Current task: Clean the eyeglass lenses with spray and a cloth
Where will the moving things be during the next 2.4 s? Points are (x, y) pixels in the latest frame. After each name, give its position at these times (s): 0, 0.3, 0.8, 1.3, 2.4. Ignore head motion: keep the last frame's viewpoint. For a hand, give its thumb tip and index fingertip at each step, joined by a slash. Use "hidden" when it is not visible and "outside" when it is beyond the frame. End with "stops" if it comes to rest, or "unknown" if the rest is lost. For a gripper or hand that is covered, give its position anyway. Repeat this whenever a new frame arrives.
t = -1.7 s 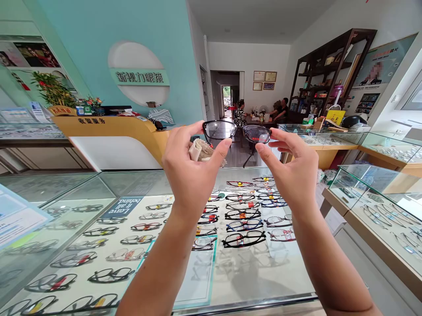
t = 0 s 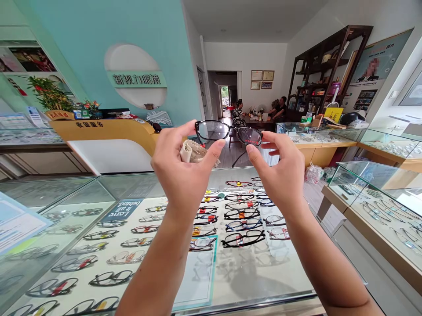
black-framed eyeglasses: (231, 133) (231, 133) (236, 132) (241, 132) (239, 136)
beige cleaning cloth: (193, 152) (193, 152) (196, 152) (203, 153) (203, 153)
left hand: (223, 139)/(201, 122) (225, 139)/(202, 122) (225, 141)/(205, 130) (231, 143)/(213, 132) (235, 145)/(208, 137)
right hand: (248, 146)/(256, 136) (247, 148)/(254, 140) (254, 146)/(265, 128) (258, 147)/(274, 122) (257, 146)/(267, 136)

